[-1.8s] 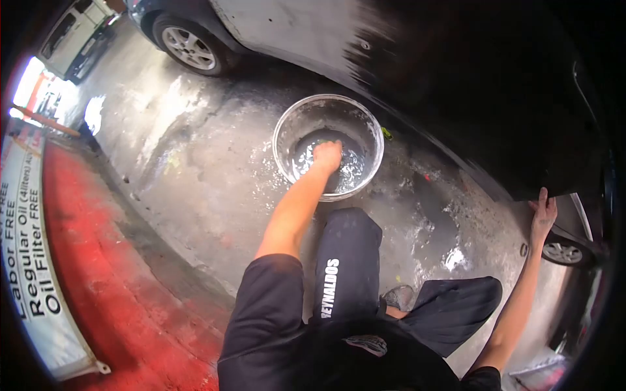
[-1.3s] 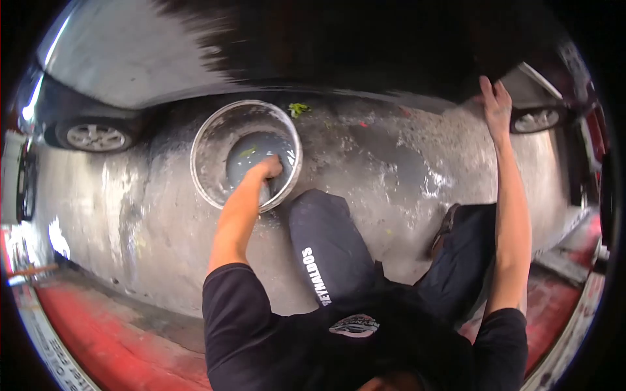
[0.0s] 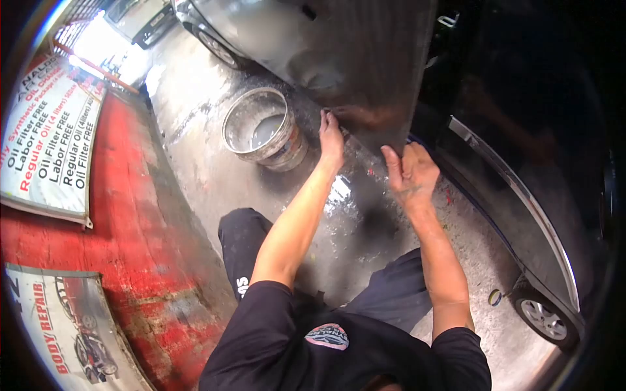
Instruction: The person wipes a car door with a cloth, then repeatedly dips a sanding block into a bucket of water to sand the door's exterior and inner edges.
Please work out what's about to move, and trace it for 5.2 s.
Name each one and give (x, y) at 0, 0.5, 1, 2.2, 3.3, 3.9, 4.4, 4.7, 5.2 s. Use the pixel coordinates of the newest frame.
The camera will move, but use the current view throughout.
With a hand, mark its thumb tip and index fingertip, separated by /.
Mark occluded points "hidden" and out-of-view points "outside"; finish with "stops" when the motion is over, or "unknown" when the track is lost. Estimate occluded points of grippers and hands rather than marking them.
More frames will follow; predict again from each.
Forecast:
black car door: (342, 54) (325, 35) (272, 67) (283, 11) outside outside outside outside outside
dark sandpaper-wrapped sanding block: (325, 113) (315, 123) (311, 128) (384, 230) (377, 108) (397, 86) (397, 34) (397, 37) (391, 87)
left hand: (329, 113)/(326, 108) (318, 122)/(316, 117) (324, 133)/(316, 122) (375, 236)/(380, 225) unknown
right hand: (386, 147)/(402, 163) (403, 118)/(444, 60) (337, 102)/(361, 81) (396, 233)/(402, 205) (351, 127)/(376, 55) (361, 124)/(389, 66) (372, 85)/(401, 24) (367, 92)/(397, 31) (365, 123)/(392, 66)

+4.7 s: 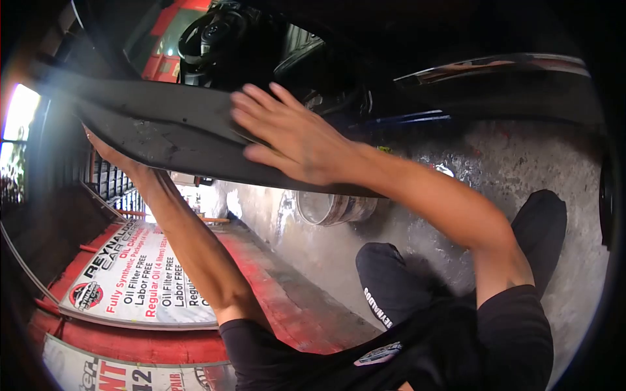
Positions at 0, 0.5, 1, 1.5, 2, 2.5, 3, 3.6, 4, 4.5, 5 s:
black car door: (205, 129) (207, 130) (206, 137) (221, 135) (227, 135) (219, 132) (224, 130) (220, 129) (221, 129) (224, 124) (218, 129)
dark sandpaper-wrapped sanding block: (248, 122) (283, 137) (267, 129) (325, 146) (321, 144) (303, 107) (284, 113) (282, 117) (291, 139) (289, 125) (288, 122)
left hand: (113, 100)/(105, 91) (98, 109)/(101, 92) (99, 121)/(104, 101) (110, 109)/(104, 98) (103, 110)/(106, 95) (102, 112)/(105, 96) (104, 106)/(112, 92) (104, 105)/(114, 91) (104, 99)/(112, 87) (110, 97)/(116, 85) (104, 107)/(110, 93)
right hand: (261, 160)/(250, 116) (285, 170)/(275, 127) (285, 170)/(275, 123) (332, 176)/(322, 139) (325, 179)/(317, 140) (315, 148)/(310, 110) (294, 153)/(291, 115) (293, 161)/(287, 120) (297, 166)/(288, 124) (293, 162)/(292, 122) (288, 158)/(288, 116)

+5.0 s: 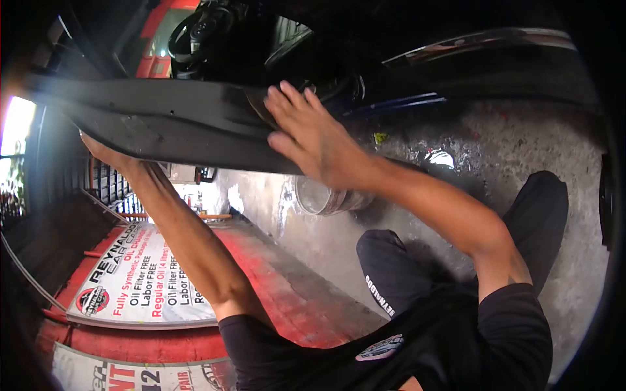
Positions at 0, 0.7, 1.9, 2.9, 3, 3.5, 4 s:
black car door: (205, 123) (206, 128) (221, 130) (224, 124) (223, 126) (228, 116) (226, 111)
dark sandpaper-wrapped sanding block: (272, 109) (268, 129) (303, 130) (294, 111) (323, 131) (295, 101) (323, 115)
left hand: (92, 111)/(98, 97) (98, 107)/(96, 99) (92, 112)/(97, 98) (104, 102)/(94, 94) (103, 104)/(94, 96) (111, 92)/(101, 85) (118, 83)/(101, 80)
right hand: (273, 146)/(272, 104) (273, 160)/(264, 118) (315, 161)/(302, 127) (311, 145)/(300, 107) (329, 159)/(321, 124) (312, 139)/(308, 101) (338, 137)/(327, 110)

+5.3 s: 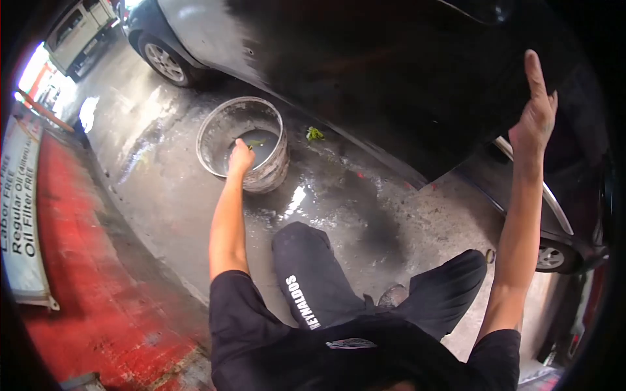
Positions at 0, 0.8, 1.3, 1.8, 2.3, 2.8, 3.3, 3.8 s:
black car door: (381, 64) (412, 99) (432, 98) (416, 90) (403, 89) (404, 89) (407, 97) (396, 93)
dark sandpaper-wrapped sanding block: (243, 145) (262, 116) (389, 159) (374, 153) (361, 149) hidden hidden hidden
left hand: (249, 151)/(241, 145) (264, 117)/(261, 111) (403, 155)/(380, 146) (382, 155)/(360, 147) (361, 147)/(346, 141) (347, 138)/(333, 134) (326, 130)/(319, 127) (302, 114)/(294, 110)
right hand: (522, 74)/(526, 52) (540, 86)/(536, 56) (535, 59)/(521, 47) (549, 83)/(538, 68) (548, 80)/(533, 64) (549, 84)/(534, 68) (551, 84)/(533, 70) (536, 76)/(522, 66)

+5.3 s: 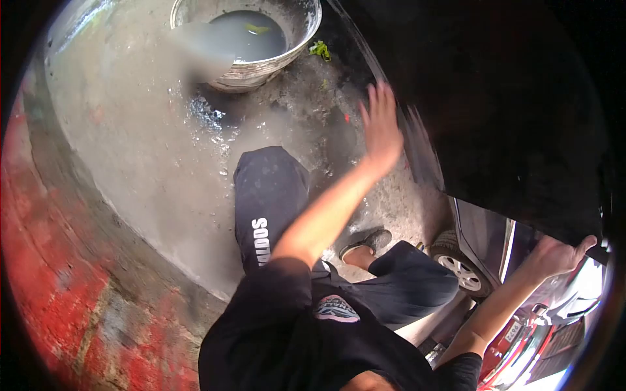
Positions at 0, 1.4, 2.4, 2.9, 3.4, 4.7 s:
black car door: (489, 108) (494, 110) (495, 124) (499, 116) (493, 97) (486, 84)
left hand: (389, 125)/(385, 88) (386, 113)/(375, 82) (412, 163)/(401, 130) (401, 131)/(390, 98) (370, 57)/(352, 29) (350, 17)/outside

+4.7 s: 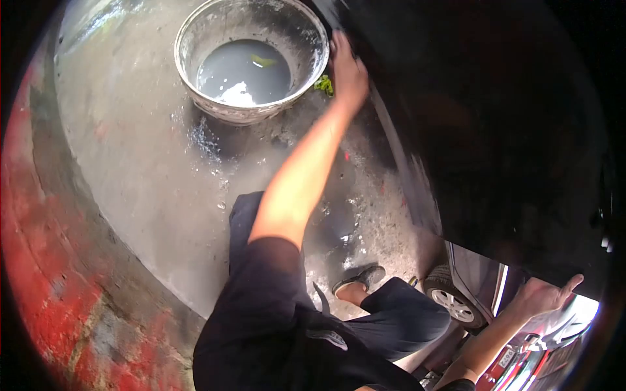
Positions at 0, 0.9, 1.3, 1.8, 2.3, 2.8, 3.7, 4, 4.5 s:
left hand: (357, 59)/(340, 33) (347, 38)/(334, 15) (352, 61)/(339, 29) (354, 62)/(339, 31) (375, 119)/(369, 81) (378, 136)/(368, 96) (366, 94)/(348, 61) (371, 115)/(363, 78) (373, 102)/(358, 74)

